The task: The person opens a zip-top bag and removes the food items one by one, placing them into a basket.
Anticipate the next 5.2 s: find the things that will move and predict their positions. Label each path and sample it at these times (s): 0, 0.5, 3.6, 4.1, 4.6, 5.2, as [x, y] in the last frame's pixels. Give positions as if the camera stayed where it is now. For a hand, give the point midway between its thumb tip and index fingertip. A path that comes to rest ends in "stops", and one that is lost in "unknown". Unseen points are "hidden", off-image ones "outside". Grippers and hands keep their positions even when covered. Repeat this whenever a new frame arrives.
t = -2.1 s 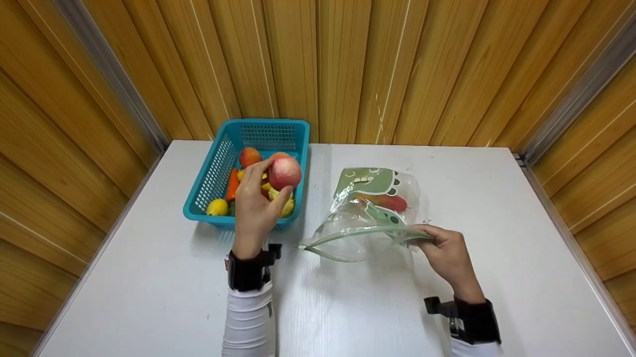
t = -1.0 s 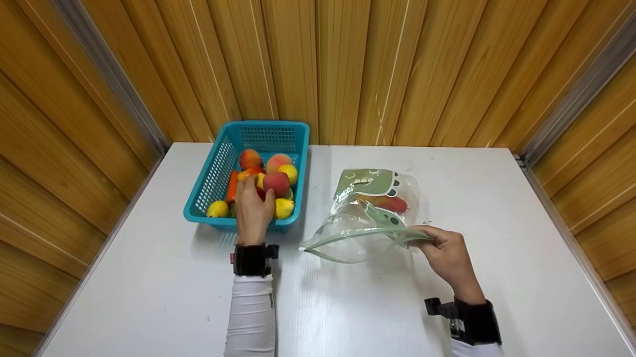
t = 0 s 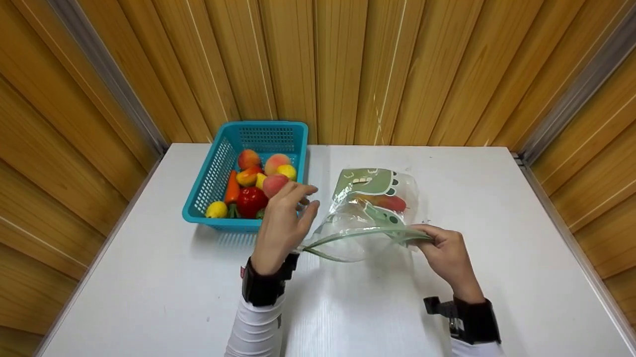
red-yellow mango: [389, 203] [389, 203] [387, 205] hidden hidden [374, 225]
left hand: [324, 201] [372, 250] [400, 216] [389, 225] [385, 231] [376, 224]

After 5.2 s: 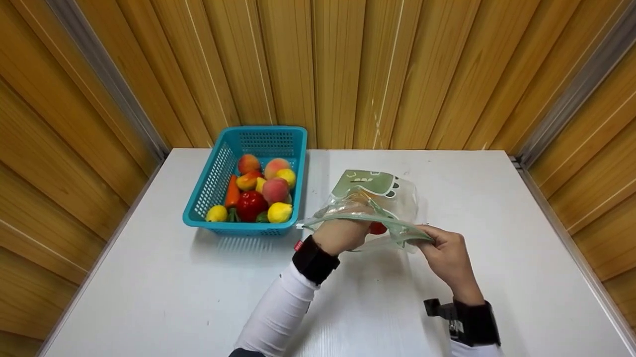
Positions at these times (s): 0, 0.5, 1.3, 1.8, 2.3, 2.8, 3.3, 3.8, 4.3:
red-yellow mango: [373, 227] [365, 230] [357, 236] [352, 239] [345, 231] [340, 225] [334, 213] [298, 175] [259, 138]
left hand: [375, 226] [369, 232] [362, 240] [358, 242] [353, 233] [349, 227] [341, 215] [304, 176] [264, 141]

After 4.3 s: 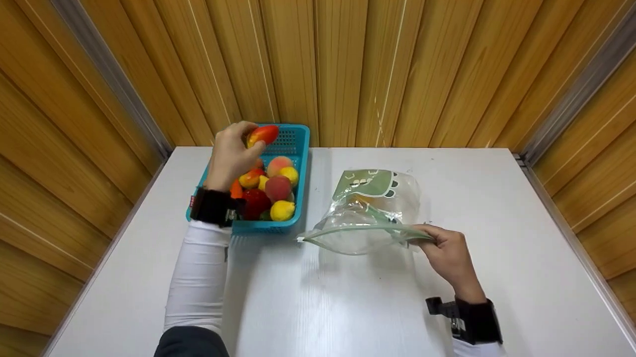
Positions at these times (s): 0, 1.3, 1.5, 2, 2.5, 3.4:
red-yellow mango: [261, 136] [235, 178] [236, 176] stops
left hand: [266, 139] [235, 172] [240, 172] [277, 157] [331, 182] [374, 252]

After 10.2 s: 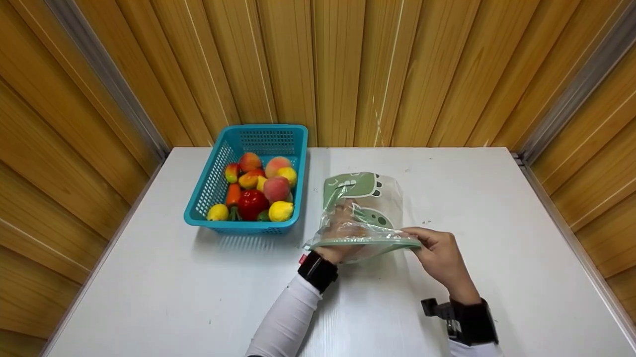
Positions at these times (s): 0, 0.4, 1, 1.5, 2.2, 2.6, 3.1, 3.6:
orange: [359, 208] [363, 220] [370, 236] [368, 245] [365, 258] [363, 258] [347, 230] [332, 178]
clear zip-top bag with green print: [362, 216] [363, 215] [363, 211] [364, 212] [370, 210] stops

